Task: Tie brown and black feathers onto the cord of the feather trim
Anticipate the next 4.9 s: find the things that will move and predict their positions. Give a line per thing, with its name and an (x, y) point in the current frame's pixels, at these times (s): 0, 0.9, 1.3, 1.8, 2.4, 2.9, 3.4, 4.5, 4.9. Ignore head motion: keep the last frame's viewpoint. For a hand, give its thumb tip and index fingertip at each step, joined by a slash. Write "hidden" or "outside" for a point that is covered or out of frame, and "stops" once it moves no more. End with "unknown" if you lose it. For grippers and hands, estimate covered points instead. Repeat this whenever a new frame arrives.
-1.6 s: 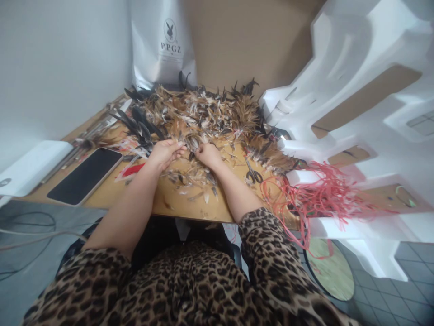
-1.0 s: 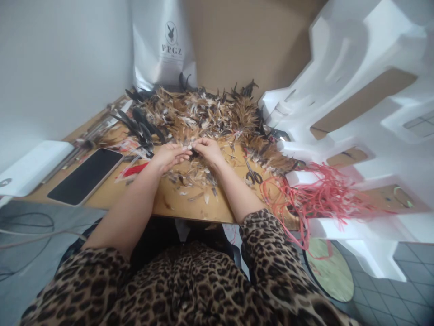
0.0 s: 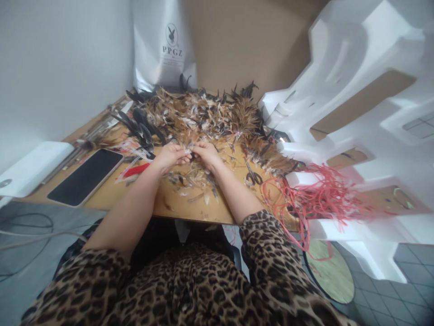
bunch of brown feathers: (184, 137) (185, 135) (186, 137) (178, 129) (180, 134) (182, 136) (181, 135) (165, 120) (146, 113)
left hand: (192, 151)/(189, 155) (192, 150)/(190, 154) (193, 150)/(190, 155) (182, 140)/(183, 143) (184, 145)/(185, 145) (187, 149)/(190, 149) (189, 149)/(188, 151) (176, 135)/(176, 136) (160, 126)/(160, 128)
right hand: (189, 147)/(194, 150) (190, 147)/(194, 149) (189, 146)/(194, 149) (204, 145)/(204, 145) (205, 152)/(206, 154) (191, 142)/(192, 143) (188, 143)/(190, 144) (183, 153)/(184, 153) (175, 162)/(174, 163)

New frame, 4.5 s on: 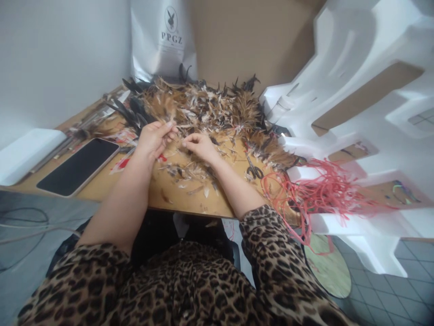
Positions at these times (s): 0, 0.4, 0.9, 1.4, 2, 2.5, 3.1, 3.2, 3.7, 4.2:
bunch of brown feathers: (163, 108) (143, 100) (125, 104) (131, 103) (175, 122) (181, 127) (183, 127) (183, 127) (185, 129) (183, 131)
left hand: (175, 124)/(174, 126) (158, 114)/(158, 117) (143, 112)/(144, 113) (147, 112)/(148, 115) (181, 136)/(183, 136) (183, 140)/(186, 140) (184, 142)/(187, 142) (185, 143)/(187, 142) (189, 147)/(189, 146) (191, 148)/(188, 150)
right hand: (182, 144)/(183, 144) (174, 154)/(173, 155) (154, 154)/(158, 155) (161, 151)/(162, 153) (191, 145)/(194, 145) (199, 138)/(202, 139) (195, 140)/(196, 141) (197, 138)/(198, 140) (197, 137)/(197, 139) (196, 142)/(196, 144)

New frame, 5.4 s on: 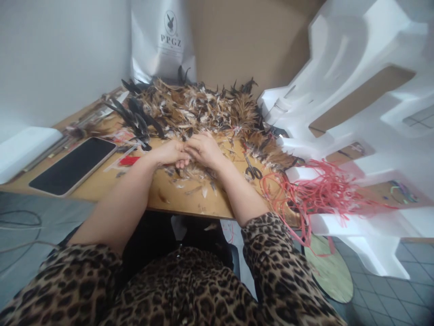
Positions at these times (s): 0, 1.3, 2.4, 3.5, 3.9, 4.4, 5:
bunch of brown feathers: (182, 135) (199, 130) (201, 131) (201, 132) (198, 126) (196, 126) (192, 131)
left hand: (192, 160)/(188, 164) (191, 137)/(190, 142) (191, 138)/(189, 141) (189, 146)/(183, 146) (186, 142)/(182, 141) (186, 140)/(188, 138) (191, 142)/(188, 144)
right hand: (185, 148)/(185, 151) (194, 139)/(196, 139) (192, 136)/(193, 135) (190, 137)/(190, 141) (189, 136)/(191, 137) (190, 136)/(195, 139) (194, 138)/(197, 141)

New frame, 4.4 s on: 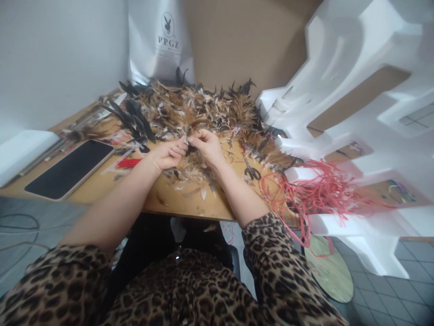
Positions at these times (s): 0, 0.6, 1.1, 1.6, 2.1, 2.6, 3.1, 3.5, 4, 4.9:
bunch of brown feathers: (194, 128) (189, 133) (194, 136) (193, 140) (190, 140) stops
left hand: (184, 141)/(186, 140) (189, 143)/(186, 145) (188, 139)/(189, 140) (191, 148)/(189, 150) (192, 156)/(191, 152) (190, 151)/(188, 150) (188, 150)/(187, 148) (188, 151)/(186, 146) (191, 154)/(190, 150) (185, 150)/(188, 149)
right hand: (188, 138)/(193, 140) (192, 140)/(195, 142) (186, 144)/(189, 146) (188, 148)/(193, 152) (186, 147)/(189, 151) (191, 149)/(188, 146) (192, 147)/(190, 149) (189, 150)/(188, 151) (191, 150)/(186, 150) (191, 152)/(190, 153)

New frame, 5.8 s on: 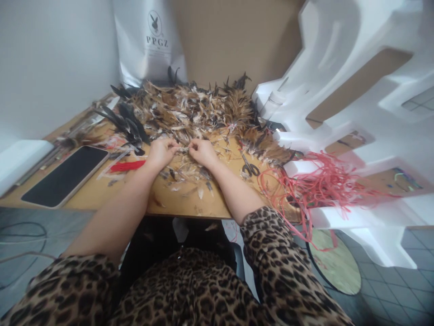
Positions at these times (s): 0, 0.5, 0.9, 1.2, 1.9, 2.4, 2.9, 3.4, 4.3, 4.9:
bunch of brown feathers: (183, 141) (182, 140) (182, 138) (181, 137) (179, 131) (179, 131) (180, 130) (177, 130) (180, 123) (180, 115)
left hand: (179, 149)/(179, 149) (178, 148)/(178, 148) (178, 137)/(178, 143) (186, 150)/(181, 145) (183, 143)/(177, 136) (183, 144)/(177, 135) (182, 142)/(180, 139) (185, 142)/(179, 143) (182, 141)/(178, 141) (186, 144)/(183, 144)
right hand: (191, 149)/(189, 150) (192, 147)/(191, 148) (189, 145)/(187, 146) (186, 146)/(184, 147) (183, 141)/(191, 123) (183, 141)/(189, 145) stops

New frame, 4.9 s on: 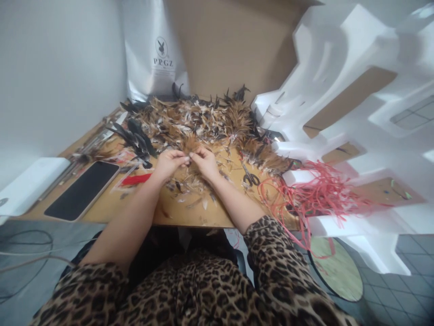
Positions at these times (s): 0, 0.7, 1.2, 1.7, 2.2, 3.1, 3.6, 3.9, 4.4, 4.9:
bunch of brown feathers: (191, 145) (192, 144) (195, 144) (230, 127) (265, 149) (271, 150) (268, 155) stops
left hand: (192, 159)/(188, 158) (188, 156)/(185, 157) (188, 156)/(185, 158) (186, 154)/(185, 155) (187, 155)/(187, 156) (183, 153)/(183, 154) (168, 145)/(168, 145) (166, 145)/(167, 145) (168, 146)/(170, 146) (175, 150)/(174, 149)
right hand: (189, 154)/(193, 158) (190, 153)/(192, 158) (188, 154)/(193, 158) (218, 135)/(221, 143) (257, 149)/(256, 155) (259, 150)/(259, 151) (235, 140)/(234, 140) (202, 152)/(201, 155) (195, 156)/(196, 156) (192, 153)/(195, 156)

